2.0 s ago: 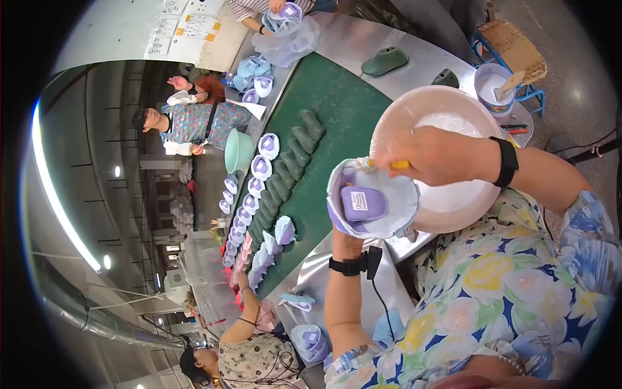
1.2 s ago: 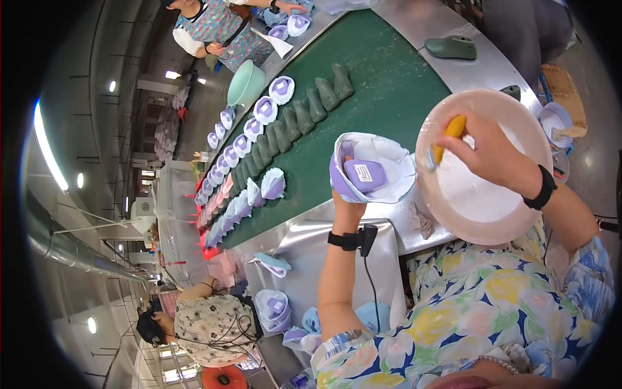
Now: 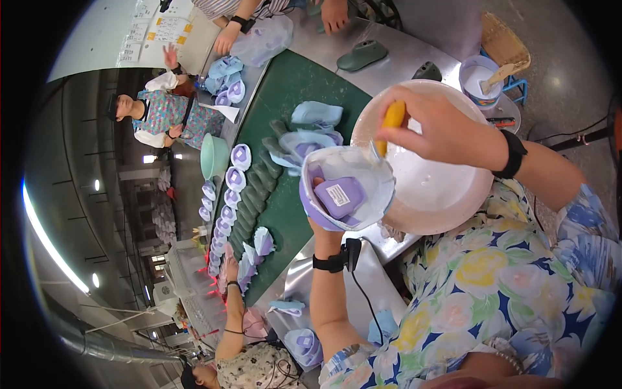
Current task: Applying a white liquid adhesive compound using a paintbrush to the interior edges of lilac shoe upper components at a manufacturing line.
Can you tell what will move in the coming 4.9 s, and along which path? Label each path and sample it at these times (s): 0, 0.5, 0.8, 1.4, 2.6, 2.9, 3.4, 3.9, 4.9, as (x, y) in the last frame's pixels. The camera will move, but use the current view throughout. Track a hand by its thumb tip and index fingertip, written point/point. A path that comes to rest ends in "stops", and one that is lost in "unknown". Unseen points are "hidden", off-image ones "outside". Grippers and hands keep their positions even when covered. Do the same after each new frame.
yellow-handled paintbrush: (388, 127) (403, 159) (412, 161) (435, 121) (438, 138) (439, 152) (462, 116) (447, 130) (428, 114)
lilac and blue shoe upper: (345, 189) (273, 228) (262, 238) (268, 233) stops
lilac and blue shoe upper: (290, 159) (290, 159) (290, 159) (290, 159) (290, 159) (290, 159) (290, 159) (321, 126) (329, 199)
lilac and blue shoe upper: (309, 143) (309, 143) (309, 143) (309, 143) (309, 143) (309, 143) (329, 263) (338, 281) (356, 317)
lilac and blue shoe upper: (317, 115) (317, 115) (317, 115) (317, 115) (291, 293) (315, 323) (315, 323) hidden hidden
left hand: (318, 183)/(317, 164) (282, 228)/(273, 225) (276, 246)/(270, 248) (268, 248)/(278, 250) (293, 295)/(270, 282) (357, 220)/(322, 183) (312, 251)/(308, 235) (323, 142)/(330, 133) (324, 202)/(322, 188)
right hand: (386, 145)/(390, 131) (405, 136)/(406, 130) (412, 139)/(414, 134) (430, 98)/(431, 95) (441, 117)/(439, 109) (443, 138)/(443, 127) (466, 98)/(468, 93) (450, 121)/(453, 113) (430, 122)/(428, 113)

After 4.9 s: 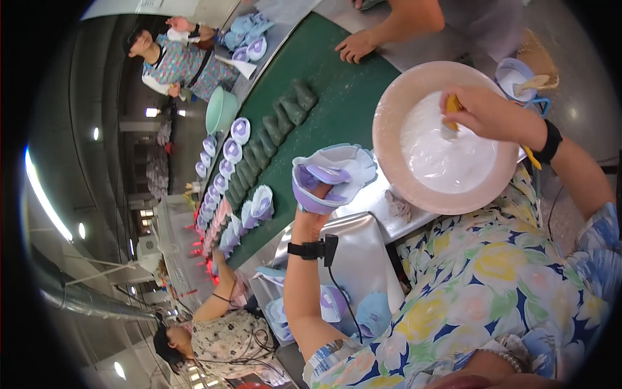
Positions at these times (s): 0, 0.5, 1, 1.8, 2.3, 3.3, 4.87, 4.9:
yellow-handled paintbrush: (451, 114) hidden hidden hidden (435, 95) (428, 116) (436, 115) (438, 107)
lilac and blue shoe upper: (332, 178) (365, 157) (358, 167) (349, 171) (362, 154) (368, 157) (367, 175) (368, 177)
left hand: (330, 180)/(329, 166) (370, 167)/(375, 149) (354, 174)/(357, 158) (336, 183)/(340, 170) (354, 164)/(363, 150) (369, 165)/(357, 151) (349, 170)/(351, 158) (351, 170)/(353, 159)
right hand: (452, 122)/(451, 113) (419, 159)/(399, 156) (404, 156)/(401, 148) (433, 147)/(430, 138) (430, 106)/(430, 91) (420, 100)/(433, 104) (445, 127)/(442, 121) (444, 121)/(441, 115)

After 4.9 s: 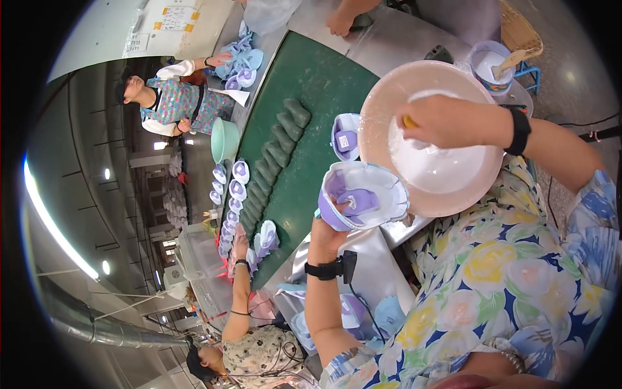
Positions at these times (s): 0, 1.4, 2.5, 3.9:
yellow-handled paintbrush: (410, 124) (432, 136) (424, 141) (409, 106)
lilac and blue shoe upper: (361, 196) (268, 222) (264, 236) (264, 236)
lilac and blue shoe upper: (346, 137) (346, 137) (352, 188) (355, 180)
left hand: (339, 196)/(340, 184) (278, 224)/(278, 218) (346, 192)/(343, 179) (335, 173)/(341, 157)
right hand: (418, 138)/(414, 132) (432, 107)/(433, 103) (426, 152)/(422, 140) (411, 110)/(411, 97)

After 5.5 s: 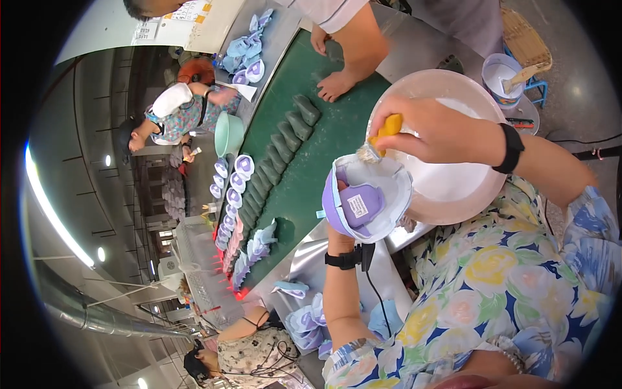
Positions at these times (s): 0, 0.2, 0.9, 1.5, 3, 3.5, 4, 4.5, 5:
yellow-handled paintbrush: (381, 137) (382, 148) (444, 132) (412, 157) (404, 127) (405, 132) (398, 142) (418, 177) (375, 145)
lilac and blue shoe upper: (367, 197) (340, 186) (271, 228) stops
lilac and blue shoe upper: (350, 309) (350, 309) (350, 309) (363, 263) (350, 169) (364, 192) (381, 195) (352, 194) (349, 194)
left hand: (334, 187)/(337, 173) (334, 187)/(316, 174) (267, 262)/(253, 275) (349, 282)/(344, 270) (342, 192)/(318, 179) (337, 184)/(354, 174) (351, 190)/(365, 176) (325, 194)/(334, 173) (336, 194)/(333, 178)
right hand: (391, 148)/(390, 133) (377, 140)/(390, 132) (437, 104)/(441, 103) (410, 152)/(410, 142) (396, 127)/(412, 120) (411, 138)/(409, 126) (397, 154)/(396, 139) (421, 176)/(412, 175) (371, 149)/(377, 133)

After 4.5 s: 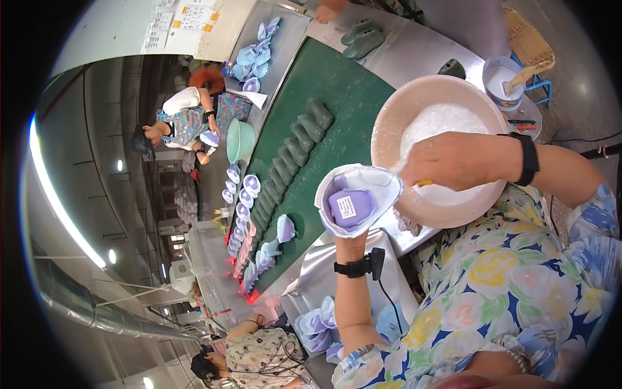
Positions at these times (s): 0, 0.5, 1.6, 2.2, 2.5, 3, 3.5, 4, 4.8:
yellow-handled paintbrush: (420, 182) (377, 151) (435, 148) (463, 133) (425, 143) (437, 151) (404, 105) (416, 131) (385, 171)
lilac and blue shoe upper: (357, 199) (355, 199) (289, 227) stops
lilac and blue shoe upper: hidden hidden (344, 301) (357, 261) (356, 276) (306, 253) (370, 177) (362, 165) (388, 211)
lilac and blue shoe upper: (334, 317) (334, 317) (334, 317) (358, 301) (372, 301) stops
left hand: (331, 199)/(339, 179) (342, 199)/(339, 183) (337, 315)/(334, 320) (372, 268)/(363, 257) (362, 294)/(369, 278) (303, 260)/(296, 249) (352, 193)/(346, 176) (355, 185)/(339, 172) (366, 195)/(382, 179)
right hand: (423, 182)/(413, 180) (373, 155)/(380, 139) (429, 122)/(430, 119) (459, 118)/(458, 114) (424, 142)/(429, 135) (441, 160)/(437, 150) (400, 114)/(407, 100) (411, 128)/(423, 128) (389, 189)/(385, 174)

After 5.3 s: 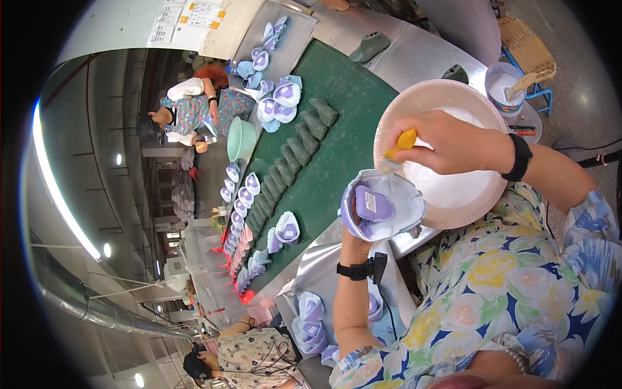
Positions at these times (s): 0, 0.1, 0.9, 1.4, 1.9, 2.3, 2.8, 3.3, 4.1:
yellow-handled paintbrush: (398, 149) (392, 166) (423, 152) (444, 131) (433, 159) (423, 183) (418, 174) (398, 133) (407, 143)
lilac and blue shoe upper: (382, 205) (382, 204) (309, 205) (291, 218) stops
lilac and blue shoe upper: (375, 304) (375, 304) (375, 304) (375, 304) (374, 278) (369, 281) (348, 233) (357, 191) (362, 205)
left hand: (359, 196)/(366, 178) (360, 197)/(363, 177) (308, 214)/(301, 208) (335, 301)/(330, 299) (392, 286)/(383, 277) (373, 284)/(371, 273) (336, 249)/(330, 237) (356, 208)/(338, 189) (343, 201)/(347, 186)
right hand: (403, 161)/(400, 149) (403, 177)/(397, 169) (422, 137)/(423, 130) (439, 109)/(439, 107) (428, 146)/(428, 140) (419, 173)/(418, 165) (427, 177)/(420, 172) (393, 139)/(405, 128) (412, 149)/(408, 137)

